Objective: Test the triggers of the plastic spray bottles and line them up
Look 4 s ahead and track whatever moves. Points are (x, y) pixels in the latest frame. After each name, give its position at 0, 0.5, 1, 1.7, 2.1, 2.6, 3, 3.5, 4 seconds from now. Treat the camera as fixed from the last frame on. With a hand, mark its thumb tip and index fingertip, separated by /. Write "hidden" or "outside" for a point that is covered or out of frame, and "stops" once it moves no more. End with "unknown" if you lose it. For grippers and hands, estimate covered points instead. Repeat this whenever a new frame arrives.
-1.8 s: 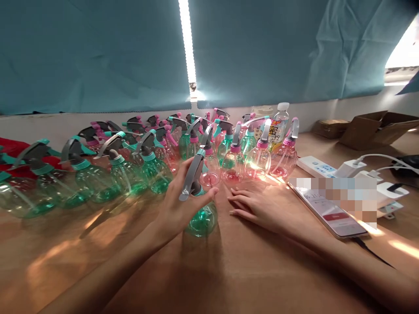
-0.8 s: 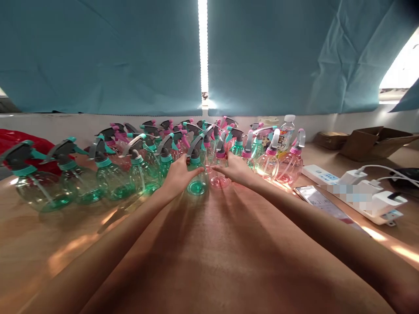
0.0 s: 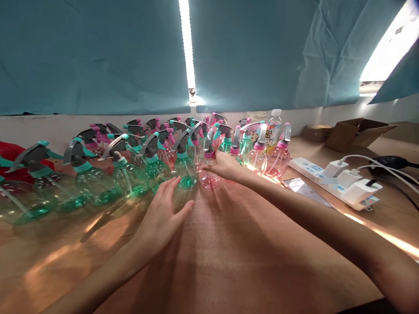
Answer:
pale pink spray bottle: (210, 166) (220, 205) (223, 228) (214, 209) (210, 200) stops
left hand: (191, 198)/(181, 177) (223, 196)/(203, 166) (232, 205)/(236, 193) unknown
right hand: (201, 167)/(209, 160) (210, 215)/(216, 189) (232, 242)/(224, 210) (231, 210)/(225, 197) stops

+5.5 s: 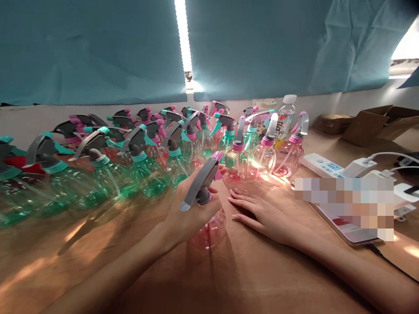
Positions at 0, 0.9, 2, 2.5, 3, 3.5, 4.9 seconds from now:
left hand: (215, 198)/(228, 174) (215, 196)/(223, 168) (216, 194)/(220, 194) (215, 199)/(224, 176) (214, 198)/(222, 184) (217, 198)/(227, 176) (218, 196)/(221, 169)

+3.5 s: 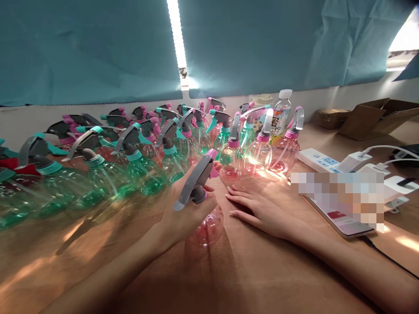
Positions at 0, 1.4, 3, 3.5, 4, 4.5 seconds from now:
left hand: (211, 195)/(221, 173) (212, 193)/(216, 166) (209, 199)/(214, 186) (213, 200)/(219, 169) (215, 200)/(225, 166) (216, 190)/(219, 166)

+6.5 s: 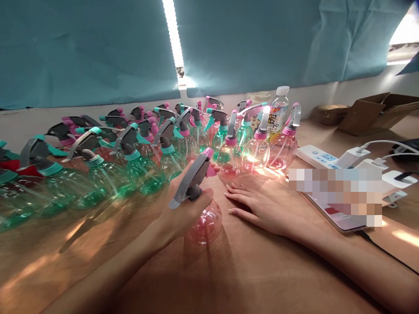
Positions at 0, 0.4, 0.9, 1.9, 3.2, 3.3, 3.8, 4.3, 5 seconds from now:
pale pink spray bottle: (201, 207) (202, 207) (201, 186) (200, 162) (197, 147) stops
deep pink spray bottle: (229, 154) (229, 154) (229, 154) (229, 154) (235, 159) (239, 171) (214, 243) (196, 225) (192, 221)
left hand: (209, 188)/(212, 191) (215, 185)/(215, 162) unknown
right hand: (231, 212)/(224, 196) (231, 213)/(224, 196) (231, 216)/(222, 196) (196, 173)/(205, 157) (224, 164)/(238, 152) (227, 174)/(240, 162) (197, 251)/(208, 204) (230, 205)/(221, 189) (230, 207)/(224, 189)

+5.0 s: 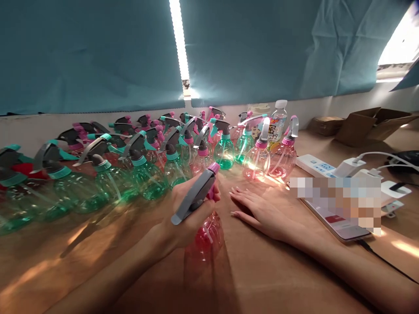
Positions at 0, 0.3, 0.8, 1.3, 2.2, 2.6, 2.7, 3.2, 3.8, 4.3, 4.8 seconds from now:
deep pink spray bottle: (204, 222) (205, 220) (205, 218) (205, 218) (205, 217) (205, 217) (205, 216) (205, 217) (206, 214) stops
left hand: (213, 203)/(217, 203) (213, 198)/(223, 188) (219, 197)/(223, 172) (219, 200)/(220, 176) (216, 203)/(225, 184) (214, 205)/(221, 199) (214, 205)/(222, 193) (213, 204)/(216, 193) (215, 201)/(222, 177) (216, 198)/(223, 171) (217, 198)/(223, 180)

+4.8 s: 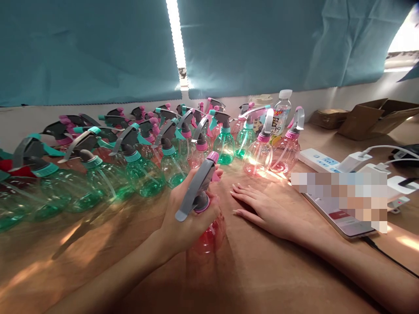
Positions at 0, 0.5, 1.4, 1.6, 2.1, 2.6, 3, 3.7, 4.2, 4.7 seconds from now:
left hand: (216, 197)/(223, 178) (215, 197)/(216, 198) (215, 198)/(223, 169) (213, 198)/(222, 173) (211, 199)/(217, 186) unknown

